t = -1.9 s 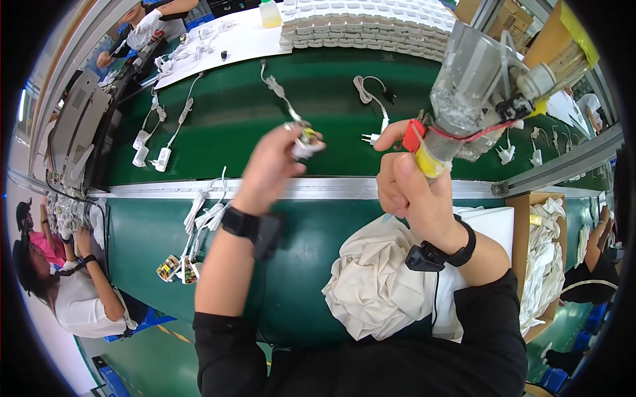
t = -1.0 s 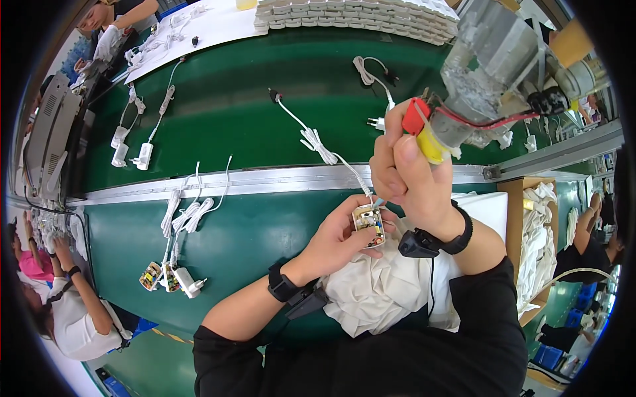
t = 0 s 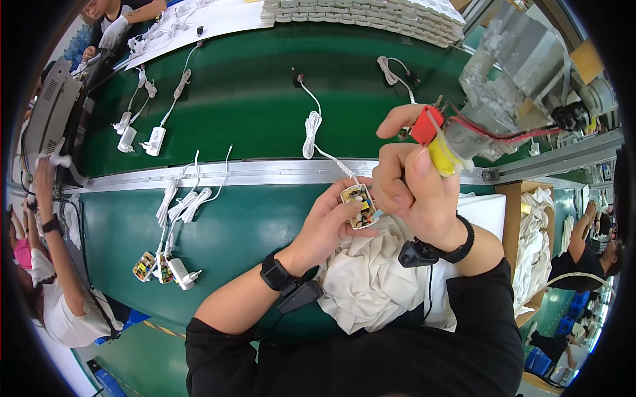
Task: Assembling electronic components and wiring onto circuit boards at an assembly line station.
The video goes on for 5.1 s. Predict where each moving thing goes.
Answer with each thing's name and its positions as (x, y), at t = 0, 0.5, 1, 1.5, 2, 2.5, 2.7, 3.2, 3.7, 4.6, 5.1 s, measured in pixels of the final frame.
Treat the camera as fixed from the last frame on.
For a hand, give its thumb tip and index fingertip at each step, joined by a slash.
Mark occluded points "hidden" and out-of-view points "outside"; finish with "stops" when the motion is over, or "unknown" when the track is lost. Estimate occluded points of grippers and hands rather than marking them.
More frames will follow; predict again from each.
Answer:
glue dispenser gun with red trigger: (485, 114) (485, 114) (494, 117) (488, 108) (477, 98) (489, 80) (489, 83) (486, 103) (492, 117) (475, 120) (472, 122)
white power adapter with cord: (359, 206) (376, 203) (375, 100) (356, 120) (360, 128) stops
white power adapter with cord: (155, 141) (155, 141) (155, 141) (155, 141) (192, 118) (374, 222) (365, 220) (357, 215) (339, 203) (341, 200) (342, 198)
left hand: (357, 204)/(370, 184) (367, 198)/(383, 186) (371, 116)/(373, 90) (353, 128)/(344, 107) (211, 125)/(197, 123) (363, 206)/(371, 184) (372, 222)/(380, 194) (370, 224)/(378, 196) (355, 209)/(362, 185) unknown
right hand: (409, 156)/(392, 137) (433, 150)/(395, 134) (442, 155)/(397, 135) (432, 146)/(394, 130) (423, 141)/(385, 128) (432, 107)/(394, 105) (425, 109)/(392, 108) (427, 127)/(390, 115) (439, 143)/(397, 134) (422, 150)/(390, 141) (411, 151)/(393, 139)

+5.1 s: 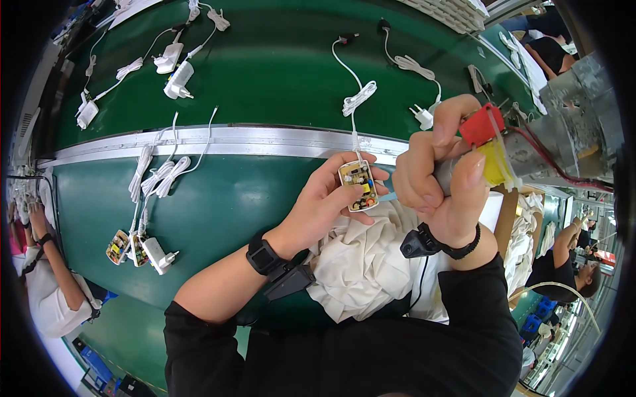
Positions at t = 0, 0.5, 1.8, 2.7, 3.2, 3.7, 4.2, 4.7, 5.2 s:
glue dispenser gun with red trigger: (542, 144) (544, 145) (554, 155) (531, 111) (552, 112) (550, 123) (564, 115) (570, 158) (558, 178)
white power adapter with cord: (359, 186) (368, 187) (366, 85) (384, 96) stops
white power adapter with cord: (179, 81) (179, 81) (179, 81) (324, 131) (364, 215) (349, 214) (321, 200) (301, 199) (292, 207)
left hand: (358, 187)/(371, 159) (364, 184)/(376, 159) (350, 83)/(335, 70) (333, 122)/(322, 113) (365, 202)/(377, 173) (362, 208)/(375, 176) (345, 197)/(359, 166) (330, 185)/(348, 155) (317, 174)/(351, 160)
right hand: (476, 159)/(438, 129) (482, 163)/(424, 129) (485, 193)/(423, 125) (472, 138)/(424, 102) (468, 127)/(426, 103) (438, 116)/(422, 100) (431, 119)/(405, 102) (410, 182)/(392, 127) (352, 230)/(362, 140)

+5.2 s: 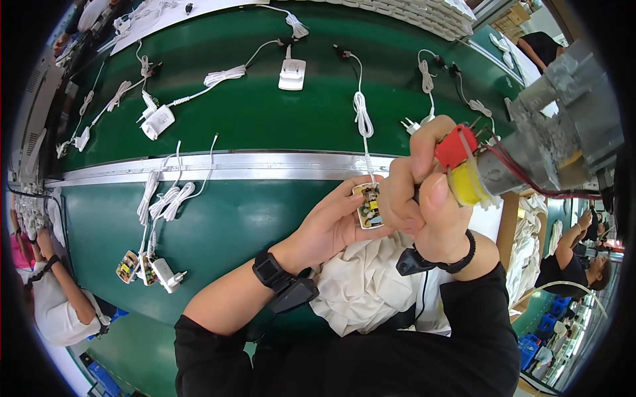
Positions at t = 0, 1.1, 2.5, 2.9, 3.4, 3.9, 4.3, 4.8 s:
glue dispenser gun with red trigger: (517, 159) (507, 138) (499, 87) (504, 69) (498, 103) (515, 143) (504, 111) (442, 112)
white power adapter with cord: (370, 205) (414, 119) hidden hidden hidden hidden hidden hidden
white power adapter with cord: (291, 74) (291, 74) (347, 159) (345, 216) (339, 225) (314, 208) (308, 208) hidden
left hand: (360, 192)/(382, 181) (314, 38)/(309, 34) (336, 142)/(347, 137) (354, 214)/(362, 189) (348, 227)/(360, 194) (318, 205)/(334, 176) (307, 203)/(327, 176) unknown
right hand: (442, 189)/(419, 157) (433, 168)/(406, 141) (416, 115)/(396, 107) (401, 87)/(384, 92) (374, 123)/(371, 116) (335, 184)/(339, 155) (303, 165)/(312, 134) (239, 192)/(262, 155)

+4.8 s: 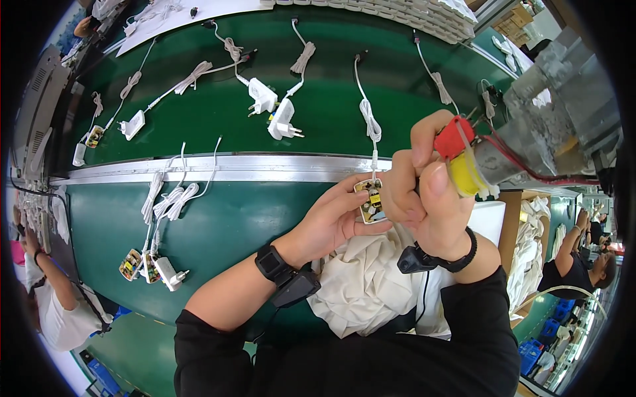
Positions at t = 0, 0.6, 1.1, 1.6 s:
glue dispenser gun with red trigger: (517, 147) (517, 126) (511, 94) (501, 60)
white power adapter with cord: (261, 96) (261, 96) (237, 65) (140, 80)
white power adapter with cord: (282, 119) (282, 119) (282, 119) (320, 107)
right hand: (424, 170)/(406, 151) (445, 145)/(401, 125) unknown

